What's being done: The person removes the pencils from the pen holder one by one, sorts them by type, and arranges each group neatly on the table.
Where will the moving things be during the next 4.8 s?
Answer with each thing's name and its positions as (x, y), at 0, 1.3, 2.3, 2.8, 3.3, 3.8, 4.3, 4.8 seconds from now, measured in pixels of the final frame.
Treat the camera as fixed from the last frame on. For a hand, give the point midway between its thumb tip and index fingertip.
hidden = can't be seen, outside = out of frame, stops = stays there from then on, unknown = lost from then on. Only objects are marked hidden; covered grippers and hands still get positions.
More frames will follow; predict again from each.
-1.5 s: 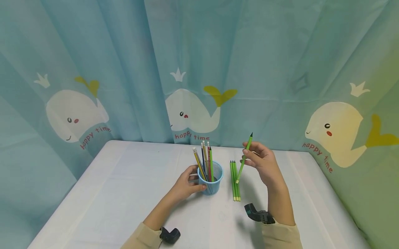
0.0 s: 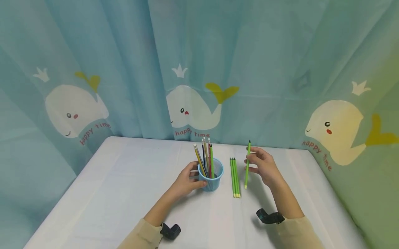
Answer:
green pencil: (247, 165) (242, 179) stops
right hand: (246, 153) (240, 166) (240, 165) (237, 159) (221, 156) (215, 154) (210, 156) (213, 154)

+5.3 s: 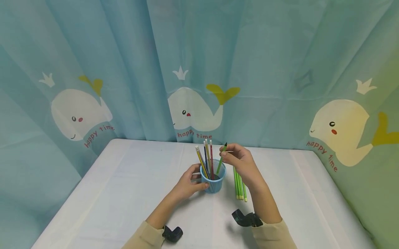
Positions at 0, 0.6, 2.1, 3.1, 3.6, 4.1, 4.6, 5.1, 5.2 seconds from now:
green pencil: (221, 160) (228, 155) (252, 156) (251, 169) (250, 174) (249, 177) (243, 167) stops
right hand: (222, 152) (230, 145) (255, 143) (251, 154) (250, 160) (247, 164) (247, 162) (223, 169) (219, 172)

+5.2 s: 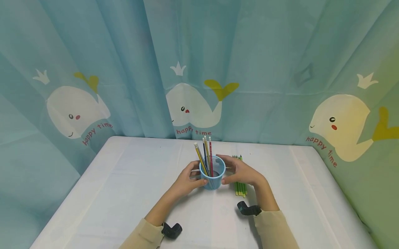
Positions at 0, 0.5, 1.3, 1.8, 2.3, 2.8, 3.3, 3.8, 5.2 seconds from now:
yellow striped pencil: (201, 159) (201, 159) (201, 159) (201, 159) (202, 154) (199, 153) (195, 151) (188, 146) (171, 154)
left hand: (205, 171) (204, 169) (196, 162) (194, 156) (200, 154) (197, 153) (193, 147) (185, 142) (172, 149)

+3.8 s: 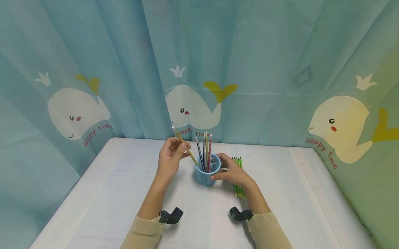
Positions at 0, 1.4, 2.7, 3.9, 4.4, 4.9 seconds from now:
yellow striped pencil: (185, 146) (169, 155) (163, 165) hidden (158, 175) (158, 175)
left hand: (184, 143) (171, 150) (164, 164) (180, 148) (194, 150) (193, 152)

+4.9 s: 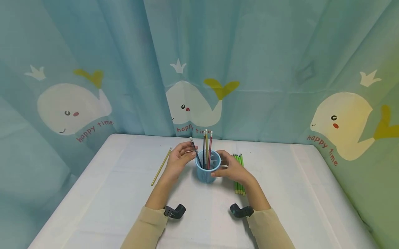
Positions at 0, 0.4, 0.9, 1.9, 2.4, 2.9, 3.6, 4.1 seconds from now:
dark blue striped pencil: (196, 153) (192, 152) (183, 147) (159, 157) (164, 164) (165, 167) stops
left hand: (194, 149) (188, 145) (172, 135) (155, 146) (164, 152) (168, 154) (171, 157) (171, 158)

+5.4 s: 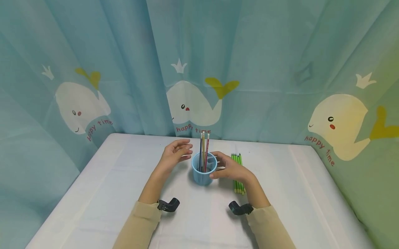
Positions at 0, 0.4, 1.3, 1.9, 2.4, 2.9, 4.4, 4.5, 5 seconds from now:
black pencil with white eraser: (201, 151) (201, 151) (201, 152) (200, 152) (197, 152) (194, 149) (166, 145) (163, 148) (151, 159)
left hand: (189, 144) (199, 147) (201, 150) (200, 149) (196, 146) (194, 144) (165, 137) (162, 137) (152, 147)

